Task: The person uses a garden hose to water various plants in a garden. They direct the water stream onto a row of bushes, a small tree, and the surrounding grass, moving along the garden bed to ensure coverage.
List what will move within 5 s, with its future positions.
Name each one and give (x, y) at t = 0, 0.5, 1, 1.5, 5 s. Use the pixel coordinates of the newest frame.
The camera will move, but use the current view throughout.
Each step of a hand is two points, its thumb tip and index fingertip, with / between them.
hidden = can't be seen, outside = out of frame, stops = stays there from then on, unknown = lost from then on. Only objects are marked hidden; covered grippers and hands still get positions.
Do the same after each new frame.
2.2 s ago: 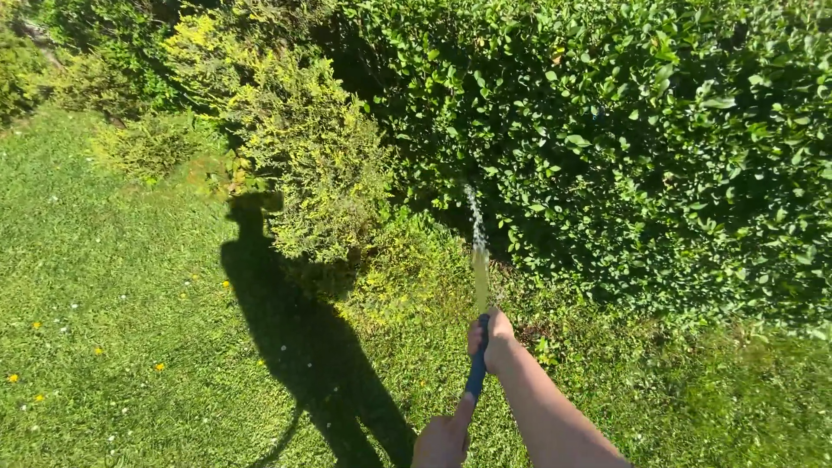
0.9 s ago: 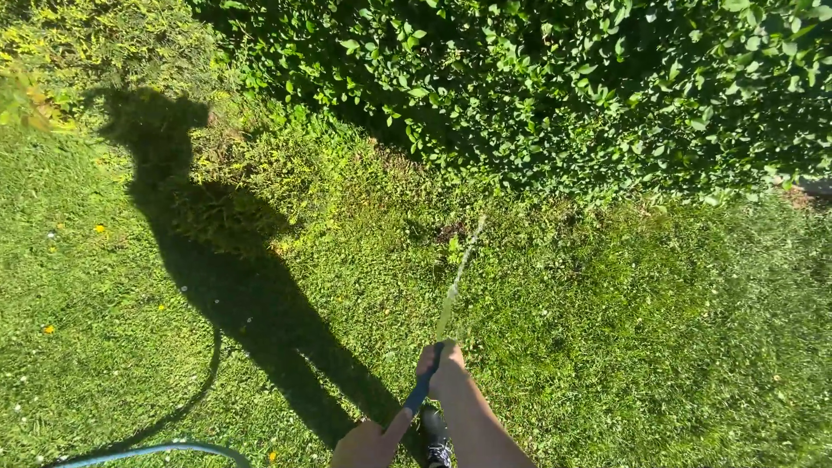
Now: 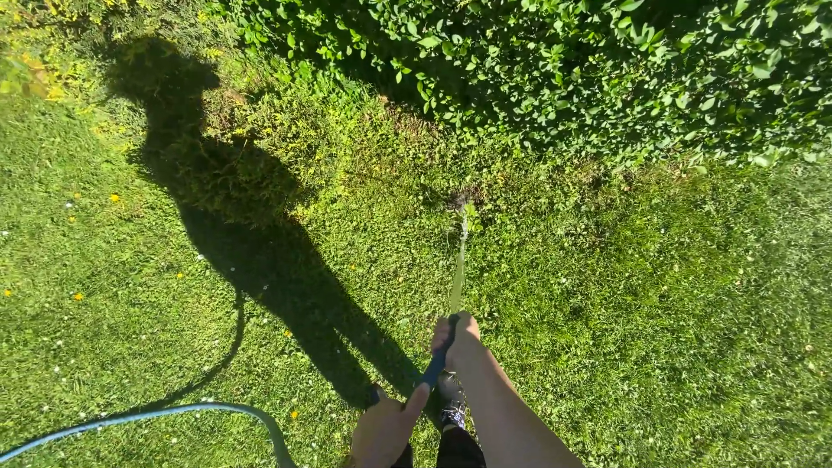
blue garden hose: (434, 368) (441, 361) (416, 332) (394, 320) (419, 353)
left hand: (424, 386)/(404, 433) (431, 375)/(413, 422) (403, 340)/(391, 393) (379, 329)/(363, 374) unknown
right hand: (458, 312)/(449, 323) (465, 309)/(457, 316) (447, 283)/(433, 290) (423, 282)/(415, 284) (454, 305)/(438, 311)

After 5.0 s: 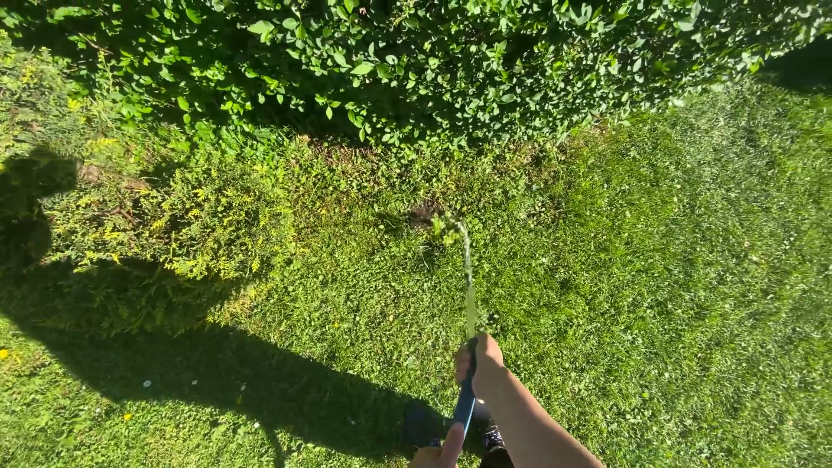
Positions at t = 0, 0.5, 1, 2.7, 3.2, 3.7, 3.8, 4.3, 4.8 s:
blue garden hose: (465, 400) (427, 360) (339, 340) (444, 461) (508, 427) (649, 223) (776, 172) outside outside
right hand: (478, 333)/(468, 348) (435, 278)/(426, 300) (328, 245)/(316, 272) (375, 399)/(391, 431) (444, 377)/(465, 408) (595, 113)/(645, 150) (667, 43)/(724, 76) outside outside

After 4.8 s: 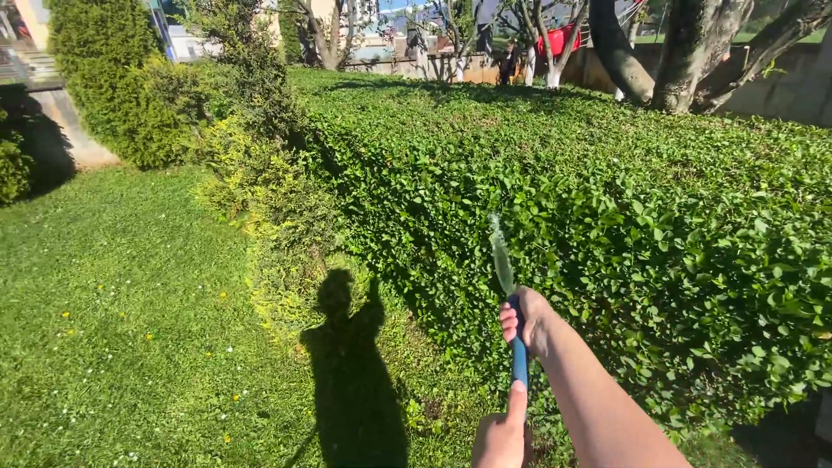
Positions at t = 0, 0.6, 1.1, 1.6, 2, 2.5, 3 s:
blue garden hose: (520, 360) (432, 394) (493, 465) outside outside outside outside
left hand: (518, 379)/(522, 437) (423, 414)/outside outside outside outside unknown
right hand: (512, 291)/(511, 303) (436, 331)/(434, 344) (499, 394)/(502, 404) (470, 408)/(470, 419) (493, 402)/(492, 415) (572, 430)/(573, 445) (522, 415)/(523, 424)

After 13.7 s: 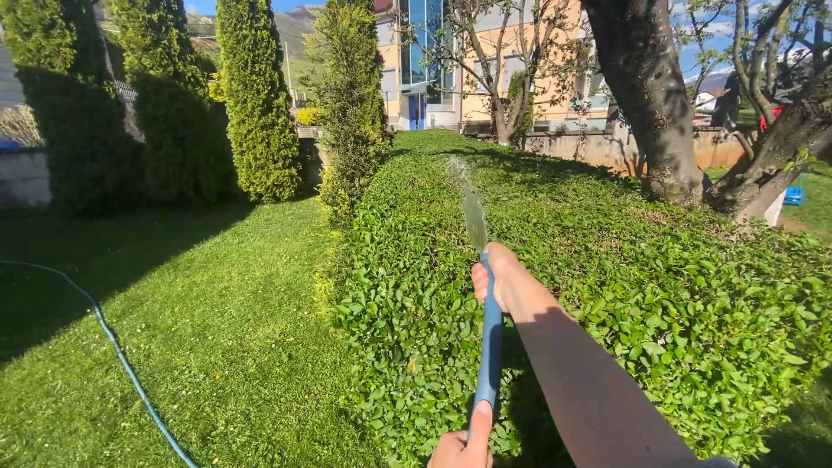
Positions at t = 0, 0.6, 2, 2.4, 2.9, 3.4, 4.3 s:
blue garden hose: (491, 348) (585, 320) (599, 307) (525, 288) (466, 285) (455, 308) (548, 320)
right hand: (487, 250)/(479, 262) (576, 244)/(574, 259) (588, 239)/(588, 251) (518, 224)/(518, 234) (461, 226)/(458, 237) (450, 251)/(447, 261) (538, 258)/(539, 271)

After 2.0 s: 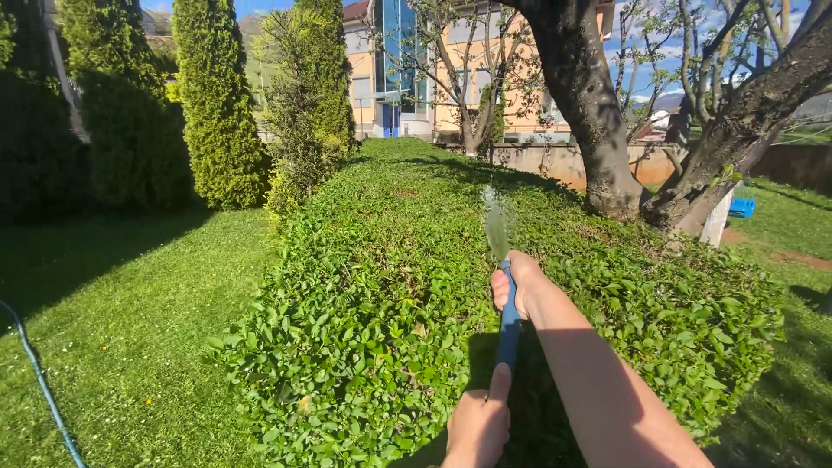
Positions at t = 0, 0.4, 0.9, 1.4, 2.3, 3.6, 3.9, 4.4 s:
blue garden hose: (508, 331) (430, 312) (367, 308) (357, 333) (459, 346) (517, 366) (446, 338) (338, 340)
left hand: (501, 362)/(510, 426) (417, 341)/(421, 403) (348, 337)/(351, 396) (340, 359)/(344, 422) (445, 375)/(449, 443) (514, 400)/(522, 465) (438, 374)/(449, 441) (325, 371)/(332, 437)
right hand: (507, 256)/(504, 268) (435, 239)/(430, 251) (375, 241)/(367, 253) (366, 268)/(357, 279) (461, 275)/(459, 289) (505, 290)/(505, 302) (443, 271)/(438, 281) (343, 269)/(334, 285)

